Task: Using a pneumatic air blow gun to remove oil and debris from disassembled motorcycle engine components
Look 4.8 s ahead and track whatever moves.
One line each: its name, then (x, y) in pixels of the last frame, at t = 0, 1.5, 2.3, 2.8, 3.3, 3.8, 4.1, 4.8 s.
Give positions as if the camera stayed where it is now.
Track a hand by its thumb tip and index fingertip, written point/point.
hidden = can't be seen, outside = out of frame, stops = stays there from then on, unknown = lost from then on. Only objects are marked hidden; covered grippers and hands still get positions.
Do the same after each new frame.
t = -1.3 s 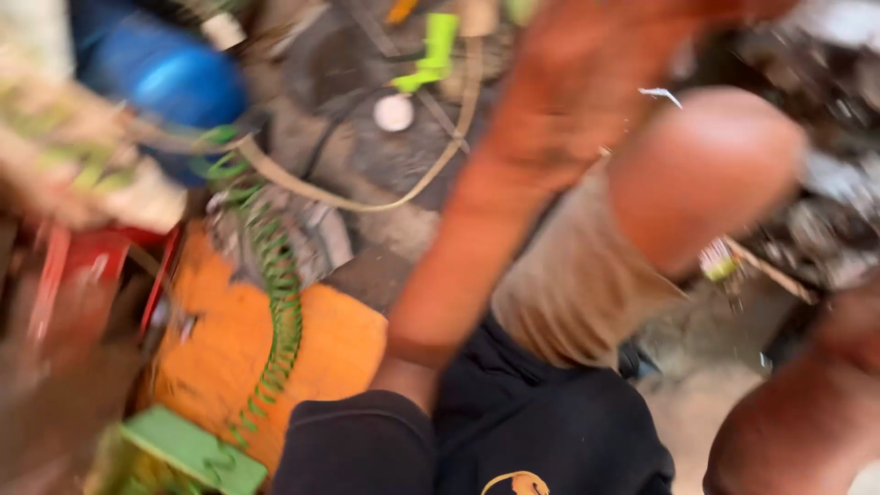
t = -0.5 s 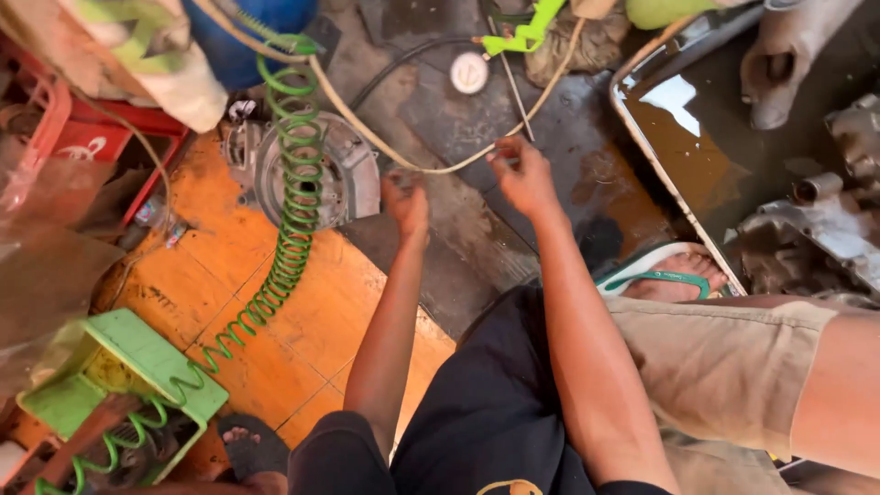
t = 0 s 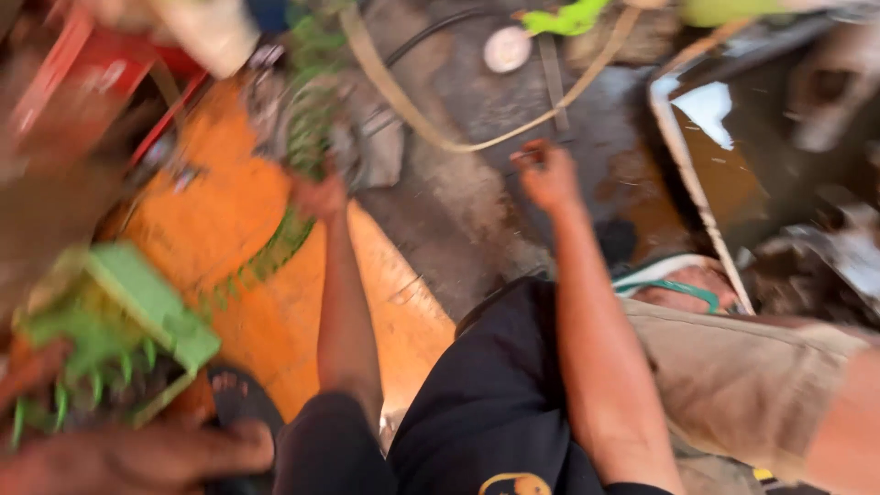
green coiled air hose: (286, 237) (361, 238) (550, 190) (567, 132) (548, 31) outside outside outside
metal air blow gun: hidden hidden (293, 327) (305, 324) (413, 205) (525, 82) (594, 5) outside
left hand: (326, 159)/(278, 175) (445, 154)/(425, 148) (501, 214)/(480, 175) (424, 223)/(421, 211) (494, 53)/(496, 38) outside (300, 8)/outside outside
right hand: (515, 161)/(521, 155) (490, 198)/(486, 174) (633, 104)/(635, 102) (755, 20)/(702, 21) (588, 12)/(567, 24) (528, 55)/(512, 61) (595, 3)/(578, 6) outside

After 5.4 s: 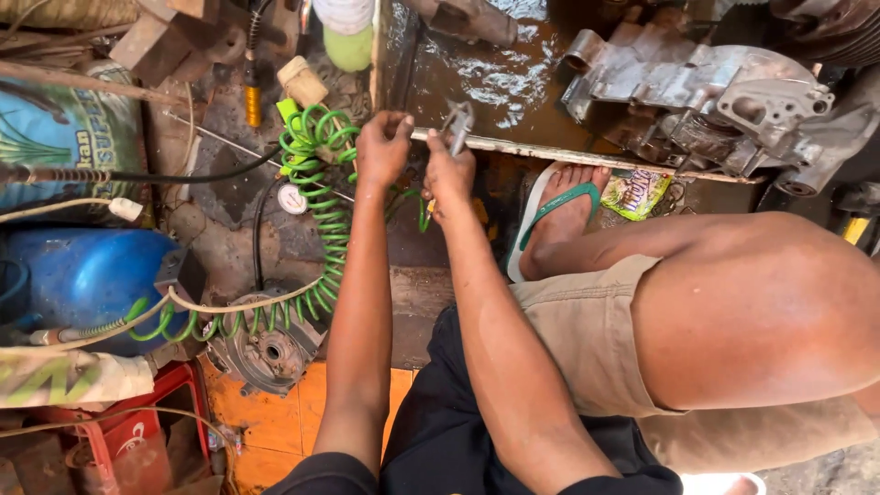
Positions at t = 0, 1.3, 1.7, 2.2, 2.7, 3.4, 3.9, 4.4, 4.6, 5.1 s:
green coiled air hose: (325, 213) (340, 192) (329, 191) (325, 207) (443, 175) (644, 242) (619, 228) (615, 210) (611, 203) (607, 192)
metal air blow gun: (457, 131) (450, 125) (442, 118) (455, 104) (617, 88) outside (767, 253) (756, 248) (743, 224) (741, 187)
left hand: (408, 117)/(404, 115) (437, 135)/(438, 142) (432, 122)/(435, 127) (440, 114)/(448, 113) (482, 52)/(493, 55) (735, 21)/(724, 4) (670, 109)/(729, 30) (658, 103)/(740, 41) (669, 103)/(733, 41) (674, 105)/(734, 41)
right hand: (438, 136)/(442, 147) (429, 129)/(441, 135) (420, 123)/(434, 130) (429, 104)/(444, 110) (730, 64)/(657, 76) outside/(838, 211) (745, 254)/(714, 252) (728, 242)/(699, 241) (731, 223)/(690, 226) (728, 176)/(686, 195)

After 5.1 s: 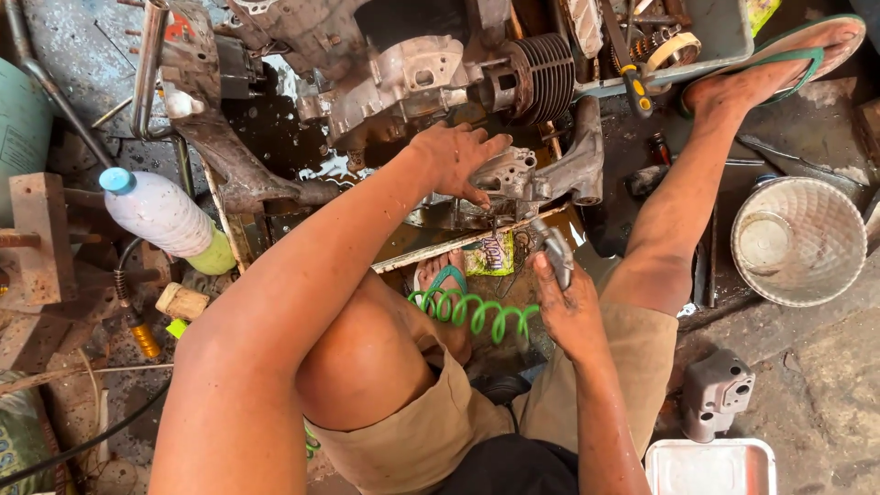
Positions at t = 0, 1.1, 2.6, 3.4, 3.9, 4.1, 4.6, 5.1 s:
metal air blow gun: (557, 254) (548, 267) (533, 266) (533, 250) (530, 253) (517, 248) stops
right hand: (540, 255)/(528, 277) (536, 281)/(536, 291) (522, 279)/(524, 277) (520, 257)/(512, 279) (514, 259)/(510, 279) (508, 259)/(515, 284) (512, 260)/(518, 284) (506, 259)/(512, 276)

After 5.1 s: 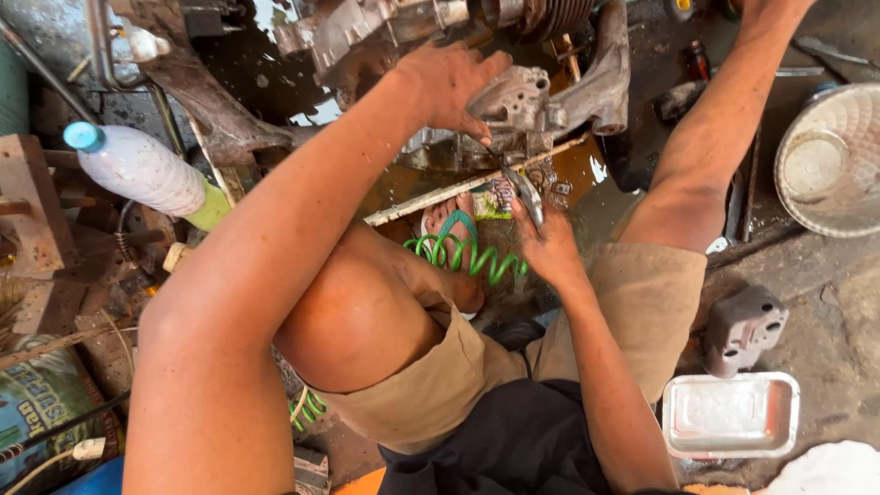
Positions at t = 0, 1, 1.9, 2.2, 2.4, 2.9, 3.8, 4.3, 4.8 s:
green coiled air hose: (462, 256) (485, 272) (483, 275) (483, 273) (483, 274) (484, 271) (484, 273) (480, 269) (489, 266)
metal air blow gun: (527, 194) (657, 215) (673, 217) (688, 228) (684, 230) (667, 216) (660, 224) (613, 193) (621, 200)
right hand: (515, 206)/(523, 224) (661, 226)/(617, 239) (696, 227)/(646, 243) (706, 240)/(659, 247) (703, 236)/(653, 247) (692, 231)/(641, 247) (684, 231)/(635, 251) (633, 209)/(587, 226) (604, 204)/(583, 219)

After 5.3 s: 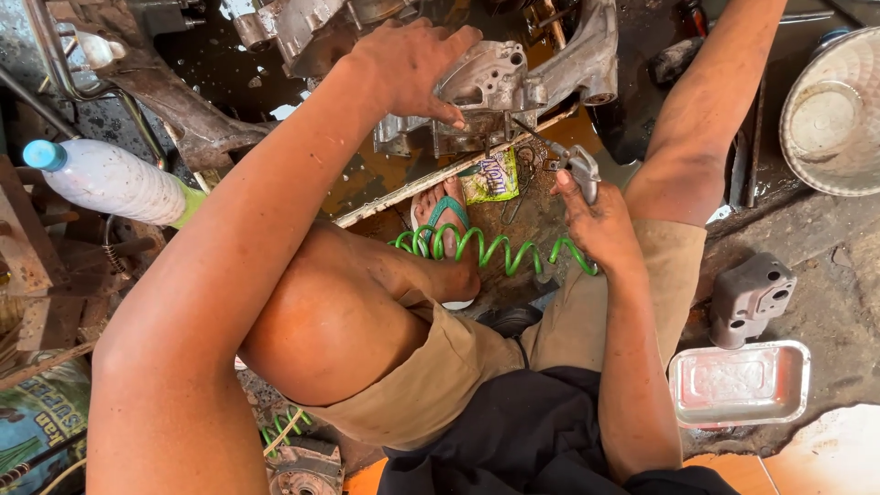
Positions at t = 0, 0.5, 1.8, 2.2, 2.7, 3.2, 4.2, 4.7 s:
green coiled air hose: (481, 247) (466, 247) (458, 248) (460, 245) (459, 243) (454, 243) (459, 251) (449, 242)
metal air blow gun: (579, 170) (543, 176) (543, 177) (538, 173) (530, 169) (512, 176) (516, 202) (501, 175)
right hand: (561, 177)/(554, 204) (528, 183)/(538, 189) (525, 185)/(536, 204) (520, 187)/(542, 215) (517, 179)/(528, 192) (514, 193)/(529, 183) (520, 218)/(533, 212) (516, 209)/(524, 186)

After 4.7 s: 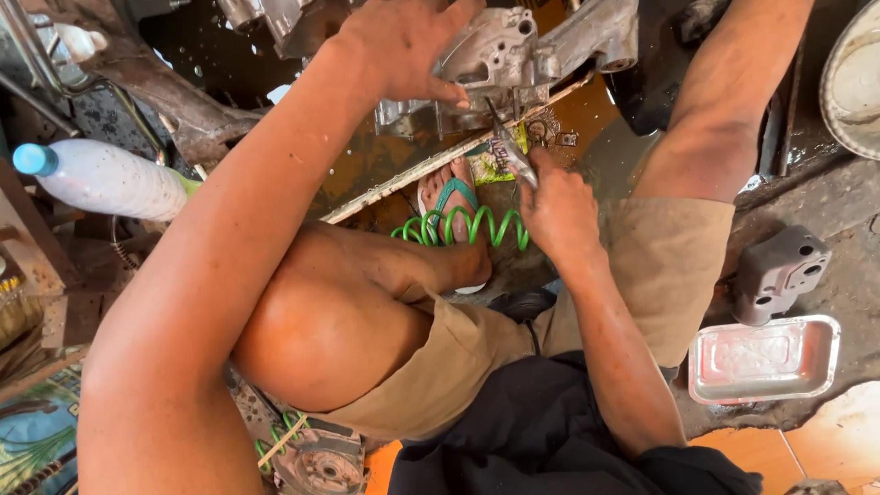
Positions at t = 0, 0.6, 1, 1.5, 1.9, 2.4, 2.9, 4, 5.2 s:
metal air blow gun: (512, 154) (512, 165) (516, 154) (514, 162) (522, 148) (525, 154) (511, 160) (552, 145) (536, 138)
right hand: (530, 189)/(537, 163) (522, 185)/(532, 169) (514, 169)/(522, 171) (503, 168)/(513, 183) (512, 163)/(518, 170) (513, 163)/(520, 172) (503, 170)/(511, 173) (538, 142)/(540, 175) (523, 142)/(517, 164)

